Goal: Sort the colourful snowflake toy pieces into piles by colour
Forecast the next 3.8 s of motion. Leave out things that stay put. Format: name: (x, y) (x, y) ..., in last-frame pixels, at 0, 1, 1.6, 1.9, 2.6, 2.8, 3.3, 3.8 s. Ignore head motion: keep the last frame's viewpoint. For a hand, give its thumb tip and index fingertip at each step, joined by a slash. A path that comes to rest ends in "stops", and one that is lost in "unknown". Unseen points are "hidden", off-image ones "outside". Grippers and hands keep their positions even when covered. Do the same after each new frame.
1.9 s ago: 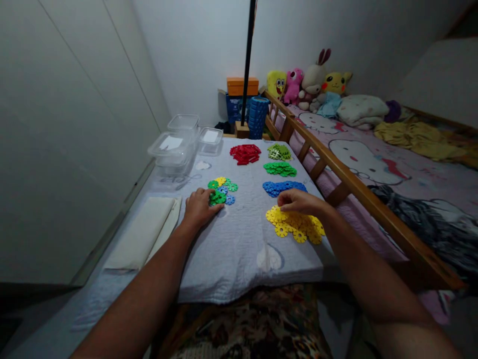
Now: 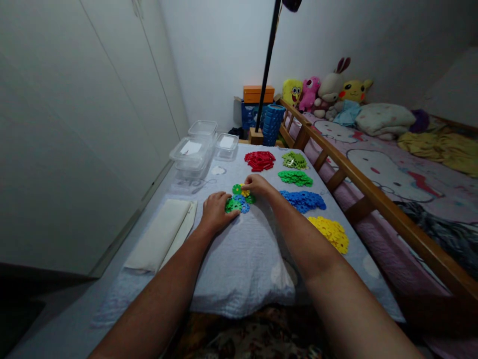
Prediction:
yellow snowflake piece: (245, 192) (309, 228) hidden hidden hidden hidden hidden hidden
yellow snowflake piece: hidden (246, 192) (246, 192) (246, 192) (248, 190) (256, 190) (317, 222) (319, 226)
right hand: (242, 189)/(246, 188) (310, 229)/(310, 229) (296, 214)/(293, 214) (256, 197)/(252, 195) (251, 191)/(248, 187) (260, 191)/(256, 189) (319, 221)/(317, 220) (324, 227)/(320, 225)

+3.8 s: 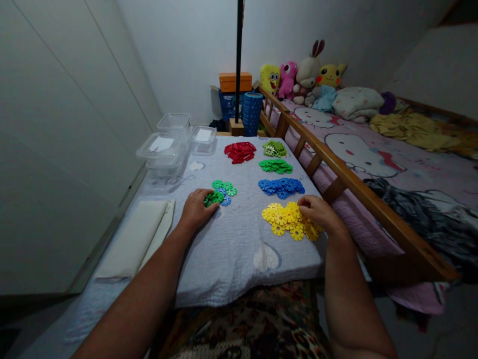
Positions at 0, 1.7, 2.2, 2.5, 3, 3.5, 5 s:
green snowflake piece: (217, 184) (274, 162) (269, 164) hidden hidden hidden hidden
green snowflake piece: hidden (217, 183) (217, 183) (217, 183) (217, 183) (223, 175) hidden
right hand: (302, 210)/(298, 209) (274, 161)/(273, 160) (272, 164)/(269, 163) (262, 162)/(259, 162) (221, 182)/(220, 179) (227, 175)/(228, 173) (242, 175)/(239, 176)

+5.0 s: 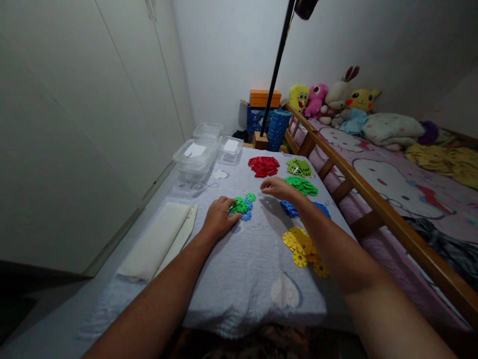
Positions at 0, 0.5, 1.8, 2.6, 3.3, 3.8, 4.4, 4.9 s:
green snowflake piece: (251, 197) (255, 196) (308, 182) hidden hidden hidden hidden hidden
green snowflake piece: (239, 201) (239, 201) (239, 201) (237, 201) (248, 189) (277, 185) (305, 182) hidden
right hand: (265, 190)/(261, 191) (259, 196)/(255, 194) (310, 181)/(306, 181) (240, 204)/(239, 193) (249, 189)/(251, 186) unknown

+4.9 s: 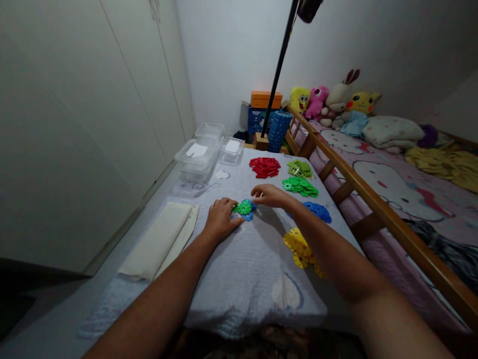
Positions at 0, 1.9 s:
green snowflake piece: (245, 205) (304, 183)
right hand: (254, 202)/(252, 198) (306, 184)/(304, 184)

